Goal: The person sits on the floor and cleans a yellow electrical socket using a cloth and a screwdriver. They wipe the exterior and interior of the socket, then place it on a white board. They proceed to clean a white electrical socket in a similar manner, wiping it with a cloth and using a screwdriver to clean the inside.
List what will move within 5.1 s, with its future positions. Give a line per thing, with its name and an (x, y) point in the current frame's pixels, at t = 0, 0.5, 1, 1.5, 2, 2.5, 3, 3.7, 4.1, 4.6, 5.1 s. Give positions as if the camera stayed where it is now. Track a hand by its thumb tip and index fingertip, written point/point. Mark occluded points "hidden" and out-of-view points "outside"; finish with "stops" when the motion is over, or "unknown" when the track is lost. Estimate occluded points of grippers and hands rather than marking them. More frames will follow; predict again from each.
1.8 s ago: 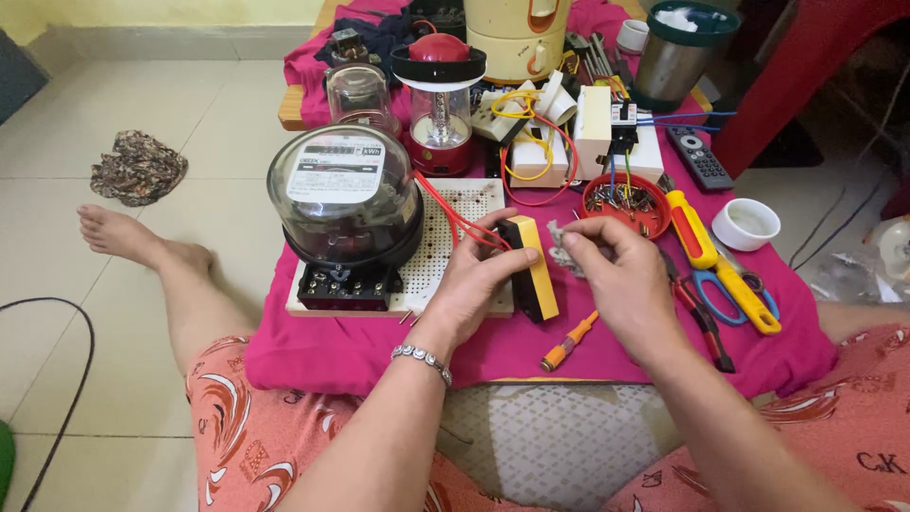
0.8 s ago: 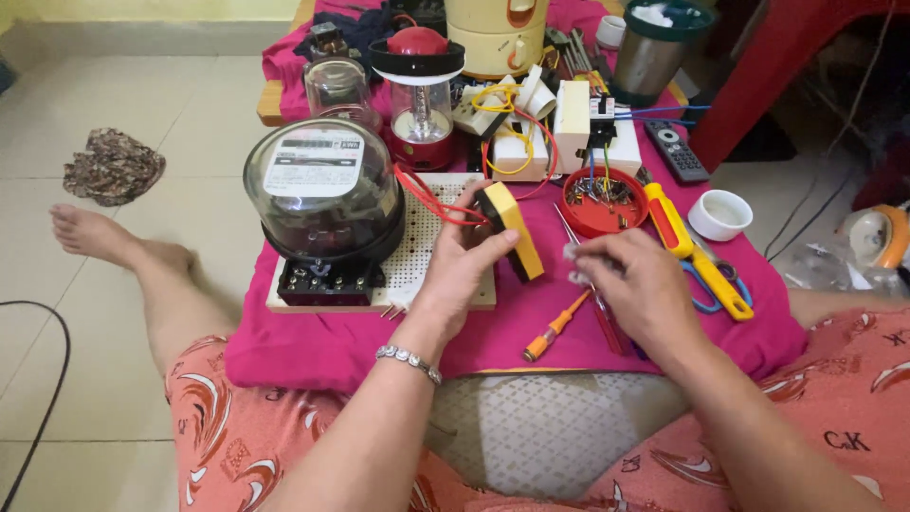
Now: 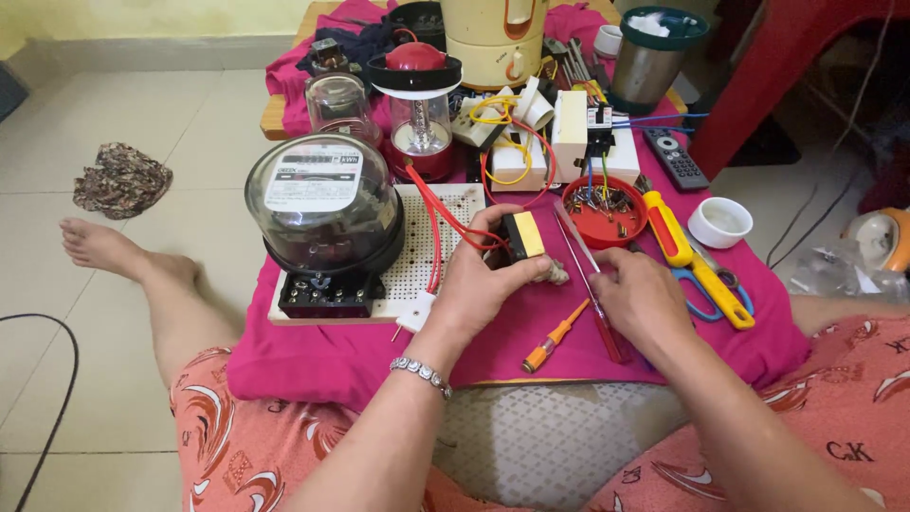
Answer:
yellow and black socket with red cord: (523, 239) (529, 256) (521, 264) (519, 244) (516, 245) (525, 247) (537, 254) (532, 262) (529, 257) stops
long blue-handled screwdriver: (603, 277) (623, 288) (606, 239) (577, 262) (636, 314) (667, 326) (663, 322) (665, 325) (657, 323) (654, 328) (656, 320)
left hand: (550, 275)/(521, 213) (546, 277)/(519, 202) (516, 234)/(508, 219) (555, 266)/(514, 212) (556, 275)/(518, 222) (558, 279)/(526, 231) (556, 282)/(537, 231) (554, 288)/(529, 236) stops
right hand: (595, 282)/(591, 266) (604, 255)/(589, 247) (551, 251)/(559, 223) (567, 224)/(550, 252) (600, 272)/(564, 213) (586, 279)/(551, 245) (575, 285)/(543, 242) (578, 279)/(533, 249) (575, 284)/(521, 253) (583, 285)/(534, 256) (571, 274)/(538, 249)

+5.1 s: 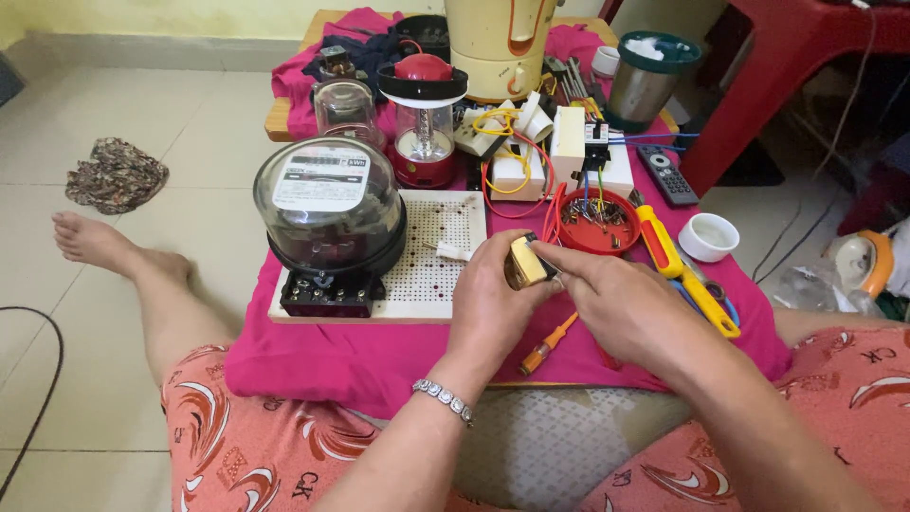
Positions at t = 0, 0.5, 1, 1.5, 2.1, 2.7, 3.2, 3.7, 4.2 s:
long blue-handled screwdriver: (654, 327) (653, 327) (648, 325) (647, 327) (642, 311) (642, 305) stops
left hand: (559, 295)/(528, 238) (557, 291)/(525, 235) (560, 298)/(528, 241) (556, 288)/(523, 235) (552, 288)/(519, 233) (548, 284)/(517, 233) stops
right hand: (575, 280)/(542, 256) (577, 285)/(530, 249) (568, 277)/(527, 246) (569, 286)/(526, 249) (559, 268)/(518, 243) (554, 263)/(515, 239) (553, 264)/(517, 242) (557, 264)/(527, 251) (547, 259)/(520, 248)

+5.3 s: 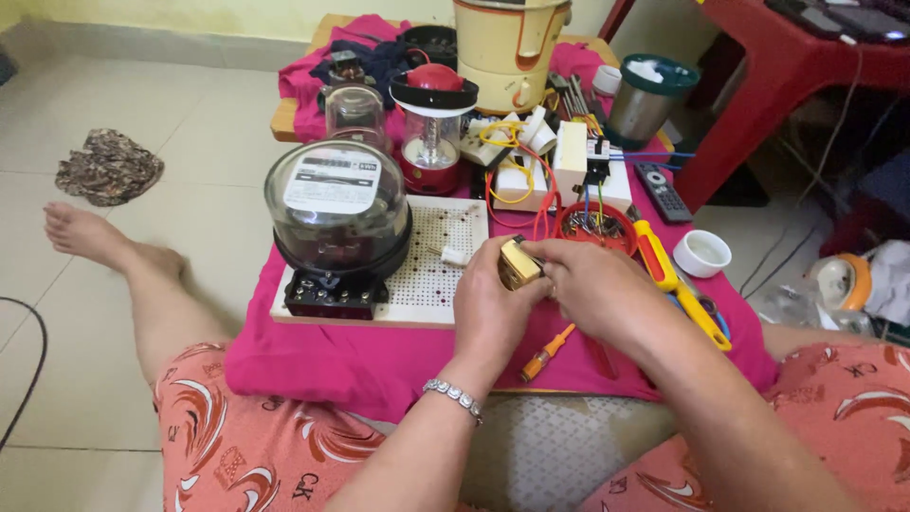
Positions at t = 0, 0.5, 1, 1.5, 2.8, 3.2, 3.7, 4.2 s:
long blue-handled screwdriver: (647, 317) (652, 326) (654, 323) (655, 329) (662, 334) (657, 334) (666, 344) (655, 344)
right hand: (553, 269)/(527, 258) (555, 271)/(520, 259) (553, 274)/(519, 259) (552, 278)/(518, 266) (560, 282)/(520, 268) (556, 281)/(521, 265) (561, 290)/(522, 277) (560, 291)/(520, 278)

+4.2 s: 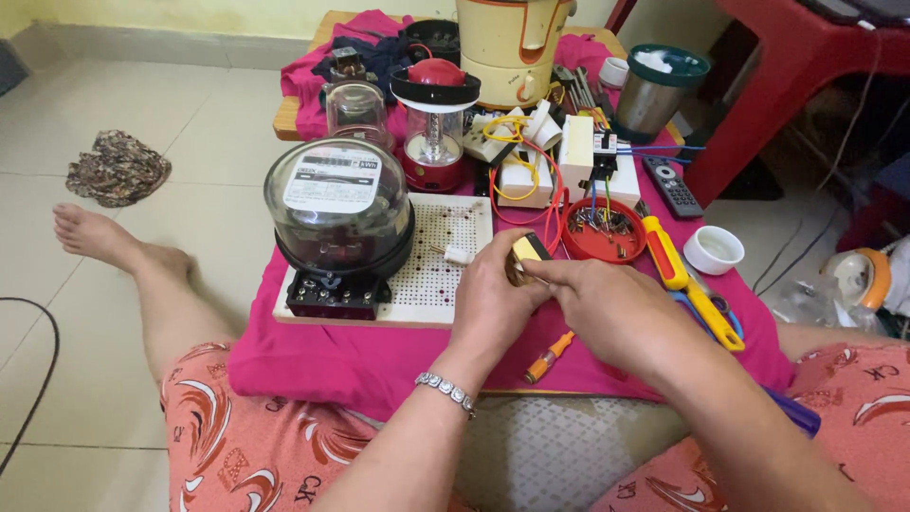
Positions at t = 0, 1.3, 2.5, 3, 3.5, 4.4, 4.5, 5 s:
yellow and black socket with red cord: (528, 257) (529, 262) (530, 259) (533, 261) (532, 264) (528, 266) (524, 271) (536, 292)
long blue-handled screwdriver: (668, 347) (668, 319) (693, 351) (692, 344) (683, 335) (704, 375) (697, 362) (644, 364)
left hand: (547, 290)/(529, 236) (560, 291)/(532, 236) (560, 291)/(534, 238) (564, 293)/(536, 238) (561, 295)/(537, 238) (564, 281)/(528, 228) (552, 249)/(506, 209) (560, 297)/(532, 233)
right hand: (570, 291)/(528, 278) (565, 269)/(527, 261) (591, 293)/(543, 275) (586, 284)/(544, 271) (578, 279)/(541, 267) (640, 326)/(593, 293) (643, 312)/(609, 271) (591, 326)/(562, 290)

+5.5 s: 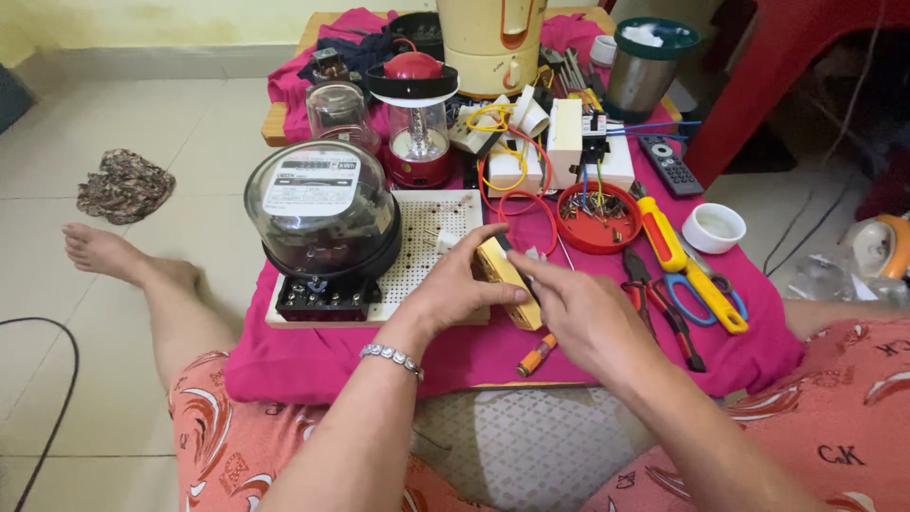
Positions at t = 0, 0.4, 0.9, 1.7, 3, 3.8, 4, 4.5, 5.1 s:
yellow and black socket with red cord: (510, 282) (511, 279) (489, 265) (523, 262) (526, 286) (507, 290) (520, 285) (509, 293) (575, 283)
small grey cleaning cloth: (537, 259) (537, 259) (537, 259) (547, 224) (567, 241) (505, 261) (517, 237) (497, 257) (598, 260)
long blue-handled screwdriver: (604, 338) (608, 340) (619, 283) (603, 311) stops
left hand: (531, 307)/(510, 230) (530, 304)/(508, 227) (501, 266)/(468, 215) (551, 297)/(519, 216) (551, 315)/(515, 261) (544, 312)/(515, 271) (553, 314)/(517, 266) (547, 309)/(519, 275) (578, 312)/(568, 269)
right hand: (546, 291)/(508, 263) (553, 305)/(517, 272) (597, 254)/(574, 226) (542, 247)/(545, 214) (561, 251)/(572, 249) (503, 274)/(506, 259) (517, 247)/(524, 240) (501, 266)/(505, 253) (616, 250)/(614, 250)

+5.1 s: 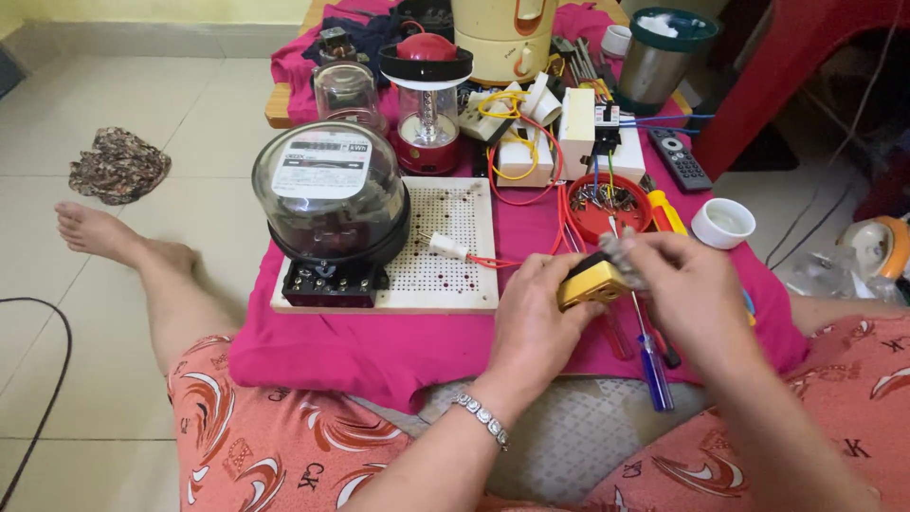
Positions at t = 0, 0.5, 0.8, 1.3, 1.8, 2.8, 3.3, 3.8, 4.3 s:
yellow and black socket with red cord: (591, 280) (589, 285) (578, 281) (551, 254) (549, 249) (506, 260) (517, 265) (530, 271) (540, 276)
small grey cleaning cloth: (621, 257) (629, 248) (615, 253) (593, 243) (565, 259) (529, 255) (536, 243) (564, 252) (581, 255)
left hand: (593, 310)/(585, 265) (592, 315)/(580, 275) (588, 309)/(574, 273) (581, 270)/(556, 237) (556, 263)/(558, 239) (544, 288)/(505, 230) (553, 294)/(518, 233) (521, 295)/(520, 243) (541, 299)/(528, 268)
right hand: (634, 248)/(631, 247) (624, 245)/(629, 250) (607, 256)/(605, 254) (572, 251)/(576, 227) (548, 266)/(548, 248) (518, 267)/(517, 247) (528, 247)/(527, 242) (556, 257)/(558, 257) (576, 262)/(580, 260)

